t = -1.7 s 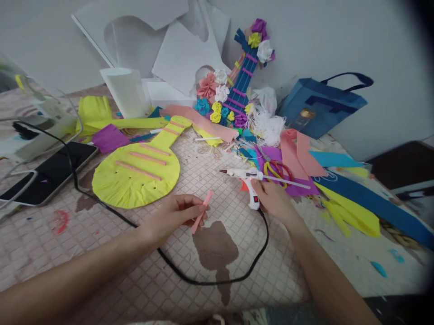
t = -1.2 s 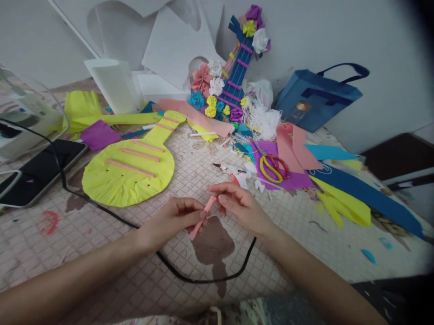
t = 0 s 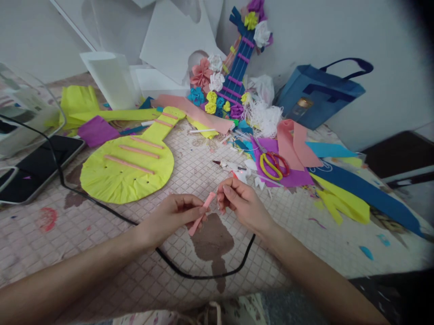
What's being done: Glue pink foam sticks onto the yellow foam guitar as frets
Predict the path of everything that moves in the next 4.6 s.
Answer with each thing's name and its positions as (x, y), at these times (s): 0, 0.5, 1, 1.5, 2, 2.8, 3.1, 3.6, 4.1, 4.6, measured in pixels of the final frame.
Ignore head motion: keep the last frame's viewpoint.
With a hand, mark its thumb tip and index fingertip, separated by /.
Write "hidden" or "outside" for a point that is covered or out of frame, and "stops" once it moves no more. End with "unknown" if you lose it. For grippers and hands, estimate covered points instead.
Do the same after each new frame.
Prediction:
right hand: (223, 187)/(220, 193) (233, 192)/(233, 196) (227, 186)/(224, 184) (227, 191)/(211, 194) (209, 211)/(198, 193) (211, 201)/(210, 206) (224, 188)/(210, 196) (223, 191)/(207, 198) (219, 191)/(208, 198) (217, 196)/(207, 199)

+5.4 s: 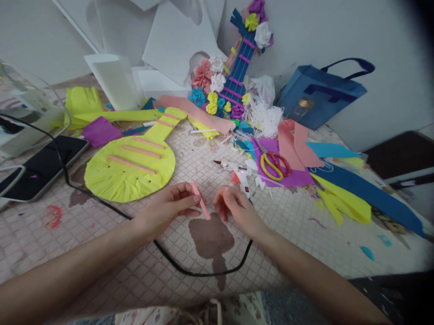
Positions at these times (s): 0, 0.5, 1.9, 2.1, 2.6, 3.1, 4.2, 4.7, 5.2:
pink paper-wrapped foam stick: (201, 200) (199, 209) (201, 218) (200, 220) (200, 221) (197, 222) (200, 216) (203, 219) (198, 208)
left hand: (202, 197)/(199, 199) (205, 202)/(201, 197) (211, 210)/(207, 211) (210, 205)/(207, 213) (212, 208)/(208, 214) (211, 210)/(205, 212) (210, 209)/(208, 207) (212, 214)/(210, 211) (205, 201)/(203, 202)
right hand: (222, 189)/(218, 207) (211, 206)/(210, 205) (210, 203)/(208, 204) (209, 204)/(208, 205) (208, 204)/(208, 204) (207, 203)/(207, 207) (214, 193)/(208, 200) (213, 196)/(212, 205) (248, 168)/(248, 185)

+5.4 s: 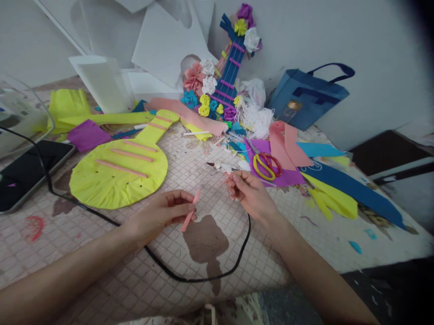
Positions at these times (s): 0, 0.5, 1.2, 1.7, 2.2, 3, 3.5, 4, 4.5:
pink paper-wrapped foam stick: (191, 211) (191, 210) (196, 211) (200, 211) stops
left hand: (197, 206)/(195, 205) (197, 205)/(196, 206) (208, 205)/(204, 214) (192, 183)/(187, 197) (203, 203)/(211, 203) (203, 204)/(208, 207) (200, 206)/(203, 211) (184, 176)/(185, 180) (212, 200)/(218, 199)
right hand: (234, 176)/(233, 181) (228, 182)/(227, 181) (206, 204)/(204, 198) (210, 199)/(203, 199) (207, 201)/(211, 211) (206, 203)/(209, 214) (206, 206)/(211, 216) (209, 201)/(210, 215) (216, 192)/(218, 205)

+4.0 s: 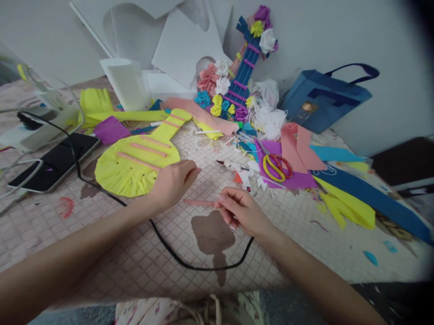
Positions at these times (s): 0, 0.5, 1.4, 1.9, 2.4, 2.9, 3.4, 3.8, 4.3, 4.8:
left hand: (196, 171)/(196, 175) (222, 194)/(228, 194) (199, 164)/(193, 179) (222, 194)/(228, 196) (220, 194)/(225, 201) (217, 188)/(217, 194) (220, 194)/(227, 196) (218, 190)/(218, 198) (222, 194)/(226, 194) (220, 193)/(216, 200)
right hand: (219, 195)/(219, 209) (226, 186)/(227, 200) (228, 186)/(222, 201) (228, 187)/(226, 186) (225, 188)/(223, 188) (226, 189)/(220, 188) (226, 188)/(221, 190) (227, 189)/(219, 190) (228, 187)/(220, 191) (226, 190)/(219, 190)

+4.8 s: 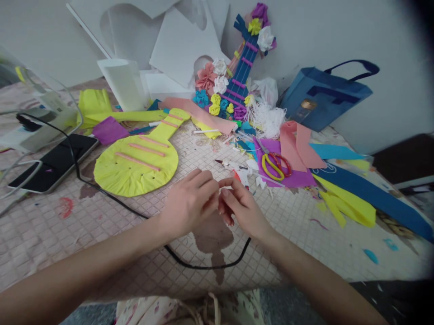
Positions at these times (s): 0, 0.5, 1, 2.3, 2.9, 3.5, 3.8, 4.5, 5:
white hot glue gun: (239, 170) (239, 170) hidden (253, 161) (248, 166) (243, 165) (243, 170) (243, 181) (240, 181)
pink paper-wrapped foam stick: (210, 203) (210, 203) (210, 203) (201, 176) (204, 176) (221, 193) (214, 200) (195, 173) (195, 172)
left hand: (217, 192)/(213, 199) (209, 175)/(200, 189) (203, 183)/(216, 177) (203, 181)/(203, 180) (208, 184)/(207, 181) (224, 198)/(222, 197) (222, 198)/(221, 198) (202, 172)/(201, 173) (202, 170)/(200, 171)
right hand: (224, 189)/(216, 189) (228, 184)/(232, 203) (207, 190)/(195, 161) (248, 184)/(248, 177) (238, 184)/(233, 181) (228, 188)/(228, 189) (229, 189)/(225, 190) (237, 195)/(235, 195) (236, 196)/(240, 203)

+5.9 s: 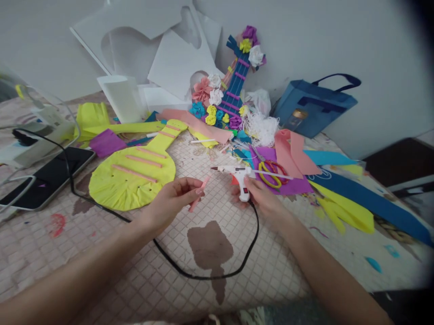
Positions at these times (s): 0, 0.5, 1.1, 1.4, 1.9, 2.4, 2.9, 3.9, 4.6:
pink paper-wrapped foam stick: (199, 194) (213, 210) (209, 213) (207, 210) (209, 215) (206, 221) (209, 225) (206, 219) (208, 215)
left hand: (205, 189)/(203, 189) (220, 208)/(218, 209) (219, 204)/(217, 207) (214, 201)/(214, 204) (218, 207)/(217, 210) (218, 213)/(216, 217) (220, 220)/(216, 220) (216, 211)/(215, 210) (216, 208)/(217, 205)
right hand: (245, 176)/(239, 187) (228, 196)/(220, 199) (229, 202)/(216, 197) (225, 207)/(211, 196) (226, 201)/(220, 199) (226, 211)/(216, 214) (214, 231)/(208, 212) (227, 221)/(214, 204) (238, 203)/(237, 214)

